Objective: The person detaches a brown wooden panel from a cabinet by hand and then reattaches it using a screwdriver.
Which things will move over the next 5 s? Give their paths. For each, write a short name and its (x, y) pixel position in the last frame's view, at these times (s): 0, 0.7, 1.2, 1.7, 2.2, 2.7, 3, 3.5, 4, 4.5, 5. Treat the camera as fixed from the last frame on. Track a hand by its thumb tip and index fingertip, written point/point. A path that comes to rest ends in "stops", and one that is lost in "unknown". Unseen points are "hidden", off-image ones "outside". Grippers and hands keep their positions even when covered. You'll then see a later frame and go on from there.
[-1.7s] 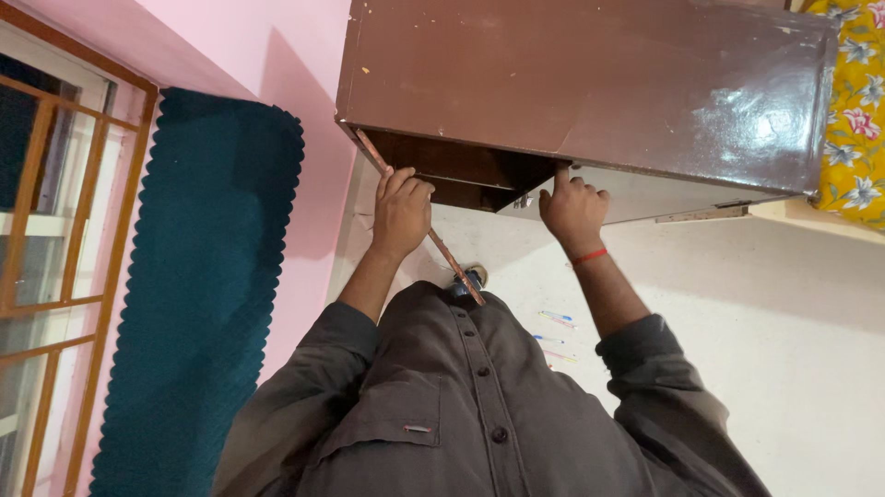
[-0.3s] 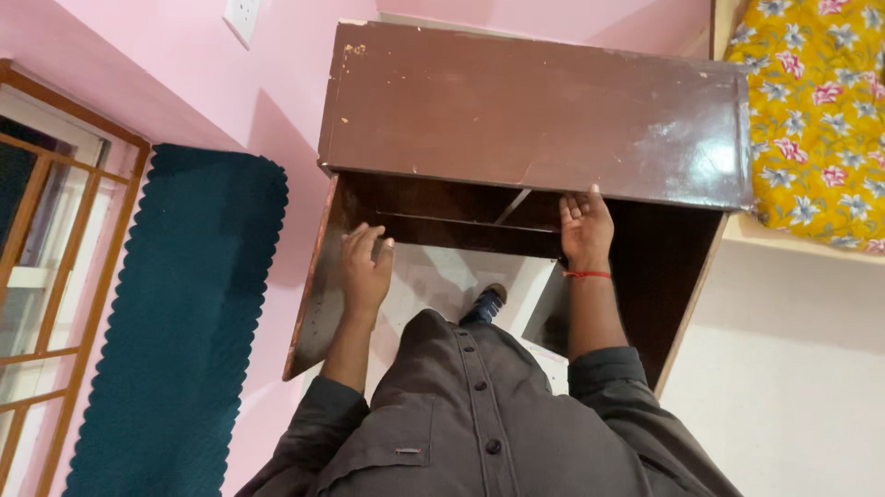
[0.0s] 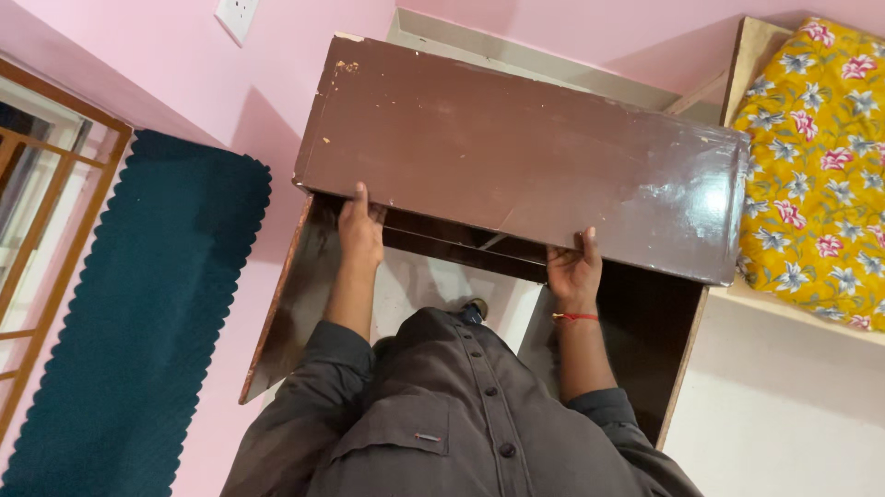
brown wooden cabinet: (519, 163) (519, 172) (521, 142) (516, 127) (517, 139) (517, 135) (525, 133) (527, 92) (525, 66) (523, 74) (547, 67)
wooden cabinet door: (293, 297) (297, 297) (305, 230) (309, 199) (306, 234) (309, 248) (319, 238) (326, 211) (323, 199) (329, 187) (337, 172)
wooden cabinet door: (636, 352) (662, 350) (670, 323) (662, 313) (731, 280) (785, 267) (790, 235) (783, 186) (728, 165) (782, 152) (755, 232)
left hand: (358, 187)/(368, 184) (358, 192)/(353, 179) (360, 151)/(359, 137) (363, 133)/(361, 123) (372, 170)/(381, 168) (420, 188)/(421, 181) (431, 189)/(432, 180) (437, 153)/(441, 148) (437, 135)/(437, 127) (427, 124)/(437, 117) (449, 111)/(456, 104)
right hand: (591, 231)/(582, 232) (576, 251)/(579, 237) (574, 234)/(576, 229) (573, 225)/(571, 224) (553, 224)/(554, 217) (539, 226)/(535, 215) (551, 219)/(548, 207) (558, 180)/(553, 171) (560, 150)/(561, 142) (571, 146)/(566, 133) (725, 217)/(736, 215)

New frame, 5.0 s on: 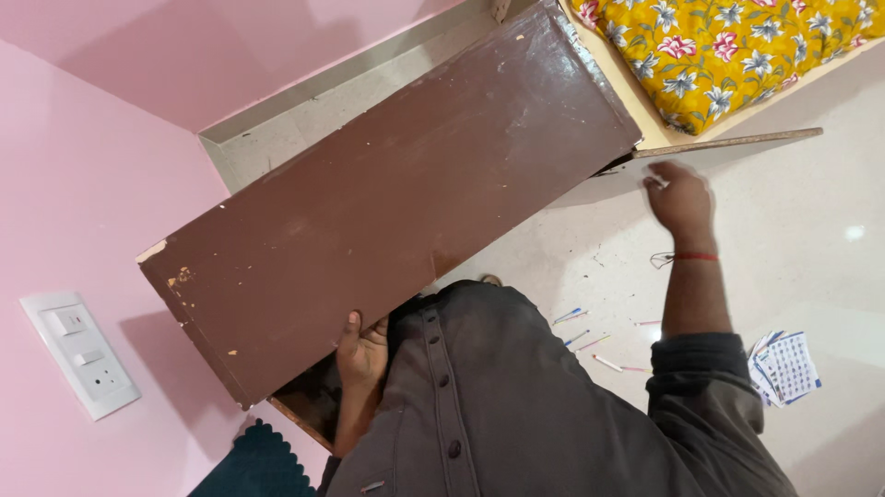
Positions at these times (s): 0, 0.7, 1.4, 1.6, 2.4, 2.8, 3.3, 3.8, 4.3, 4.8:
brown wooden cabinet: (398, 207) (363, 204) (367, 213) (367, 214) (353, 215) (356, 227) (341, 279) (351, 266) (323, 213) (283, 131)
wooden cabinet door: (310, 403) (300, 400) (282, 407) (279, 405) (266, 412) (261, 438) outside (245, 474) (214, 436) (160, 357)
wooden cabinet door: (678, 163) (592, 246) (507, 251) (500, 242) (476, 240) (477, 269) (486, 282) (497, 298) (445, 251) (398, 208)
left hand: (353, 313)/(353, 292) (312, 308)/(308, 293) (317, 303)/(316, 283) (317, 303)/(316, 283) (311, 309)/(314, 287) (308, 333)/(304, 312) (241, 405)/(239, 390) (265, 389)/(267, 368) (249, 342)/(249, 333) (186, 248)/(186, 237)
right hand: (644, 180)/(652, 168) (650, 240)/(671, 246) (488, 262)/(511, 234) (457, 270)/(487, 234) (430, 266)/(432, 249) (377, 287)/(359, 287) (339, 363)/(325, 361) (349, 336)/(343, 328) (336, 290)/(335, 276) (285, 205)/(289, 192)

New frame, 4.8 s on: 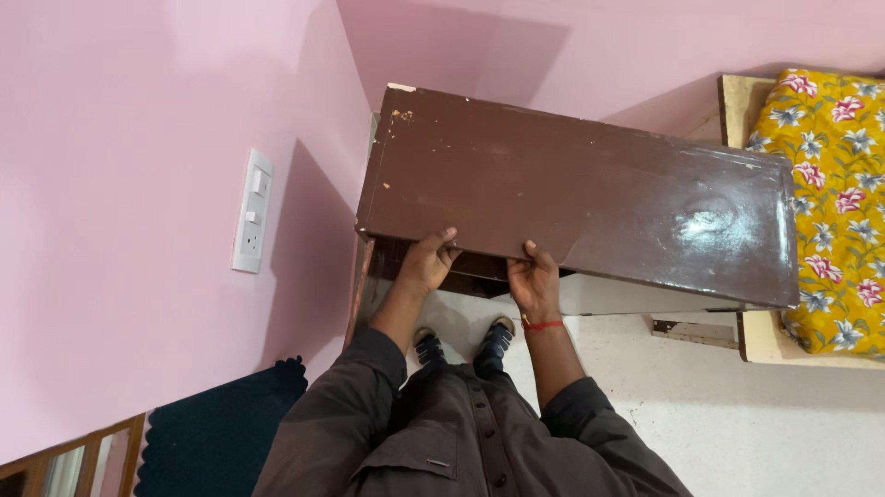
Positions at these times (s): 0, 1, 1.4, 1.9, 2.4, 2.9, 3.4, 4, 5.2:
brown wooden cabinet: (581, 196) (581, 203) (566, 166) (539, 114) (546, 93) (579, 99) (588, 113) (595, 129) (555, 74)
wooden cabinet door: (362, 297) (364, 281) (353, 280) (342, 272) (345, 271) (371, 272) (384, 285) (386, 261) (357, 246)
wooden cabinet door: (636, 297) (629, 296) (616, 282) (608, 247) (614, 231) (635, 236) (647, 242) (642, 261) (619, 239)
left hand: (448, 231)/(449, 224) (443, 217)/(443, 213) (433, 214)/(433, 209) (425, 207)/(423, 200) (423, 197)/(422, 189) (441, 199)/(440, 191) (452, 218)/(455, 213) (454, 202)/(455, 197) (432, 190)/(433, 186)
right hand: (531, 245)/(536, 237) (528, 234)/(533, 218) (521, 222)/(523, 211) (513, 204)/(513, 195) (510, 192)/(508, 182) (526, 195)/(522, 185) (537, 216)/(534, 206) (537, 215)/(537, 203) (519, 197)/(515, 190)

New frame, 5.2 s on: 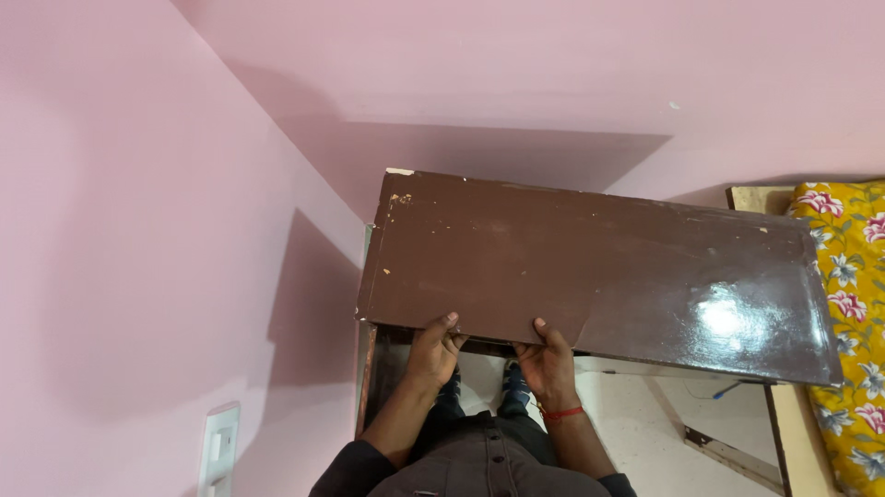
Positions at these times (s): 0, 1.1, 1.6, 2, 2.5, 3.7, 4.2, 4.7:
brown wooden cabinet: (595, 276) (601, 241) (620, 272) (624, 271) (569, 273) stops
wooden cabinet door: (376, 376) (392, 350) (414, 395) (448, 403) (446, 356) (430, 358) (431, 347) (431, 347)
wooden cabinet door: (650, 369) (663, 332) (673, 347) (667, 352) (667, 352) (672, 391) (671, 372) (643, 355)
left hand: (453, 314)/(454, 308) (460, 283)/(459, 274) (487, 388)/(461, 365) (464, 409)/(453, 377) (503, 351)/(463, 325) (553, 363)/(531, 322) (555, 350)/(545, 315) (533, 351)/(549, 321)
right hand: (542, 320)/(537, 309) (550, 287)/(538, 275) (552, 313)/(541, 297) (554, 305)/(535, 295) (562, 372)/(556, 354) (554, 394)/(550, 363) (547, 370)/(552, 346) (560, 352)/(574, 339)

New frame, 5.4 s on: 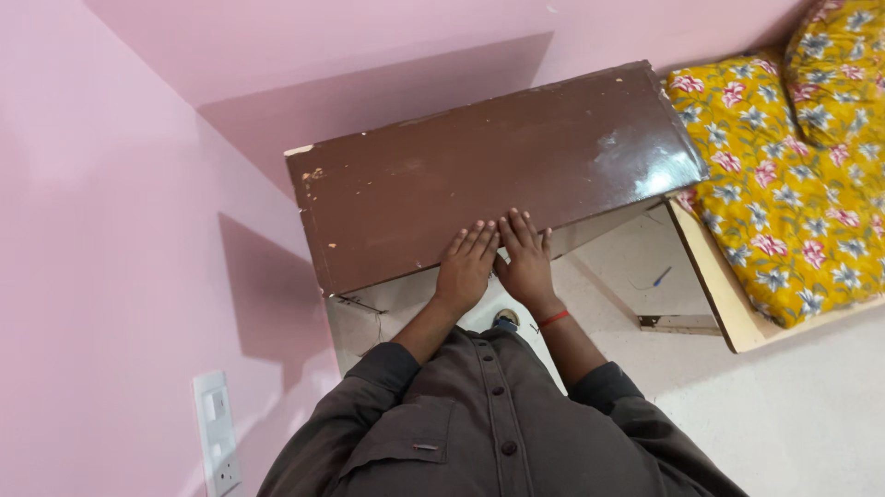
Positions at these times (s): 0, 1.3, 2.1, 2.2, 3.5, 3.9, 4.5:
brown wooden cabinet: (491, 177) (494, 159) (479, 141) (477, 140) (484, 148) (506, 145) (506, 145)
wooden cabinet door: (398, 293) hidden hidden hidden (388, 269) (426, 274) (426, 274)
wooden cabinet door: (588, 229) hidden (560, 198) (558, 197) (550, 212) (610, 202) hidden
left hand: (488, 259)/(495, 231) (361, 275)/(303, 266) (341, 266)/(318, 250) (342, 265)/(320, 249) (339, 255)/(310, 240) (352, 245)/(311, 228) (581, 216)/(586, 188)
right hand: (498, 252)/(507, 218) (360, 277)/(304, 258) (340, 271)/(303, 253) (342, 272)/(305, 255) (379, 261)/(368, 218) (494, 230)/(499, 196) (626, 201)/(655, 172)

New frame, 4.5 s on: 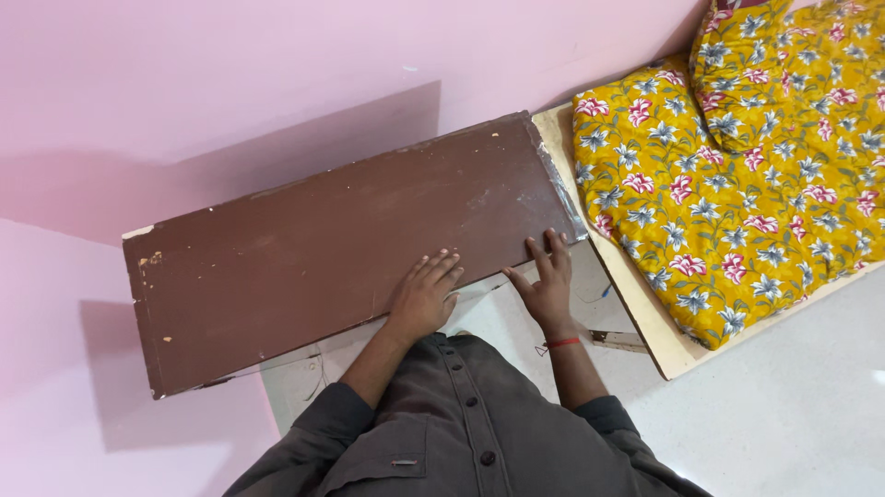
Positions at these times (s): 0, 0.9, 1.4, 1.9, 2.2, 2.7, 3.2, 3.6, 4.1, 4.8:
brown wooden cabinet: (353, 254) (384, 233) (396, 220) (395, 262) (386, 292) (391, 250) (391, 250) (391, 250) (394, 235) (379, 226)
left hand: (458, 298)/(460, 268) (606, 212)/(603, 202) (621, 195)/(605, 197) (613, 190)/(598, 192) (599, 192)/(587, 194) (412, 318)/(405, 311) (284, 390)/(267, 377) (252, 384)/(225, 364) (218, 352)/(209, 343) (224, 343)/(220, 342)
right hand: (505, 272)/(529, 242) (580, 224)/(586, 210) (589, 211)/(598, 199) (583, 208)/(591, 188) (576, 215)/(586, 193) (464, 296)/(453, 277) (307, 388)/(271, 379) (282, 400)/(226, 374) (232, 350)/(212, 344) (200, 343)/(218, 328)

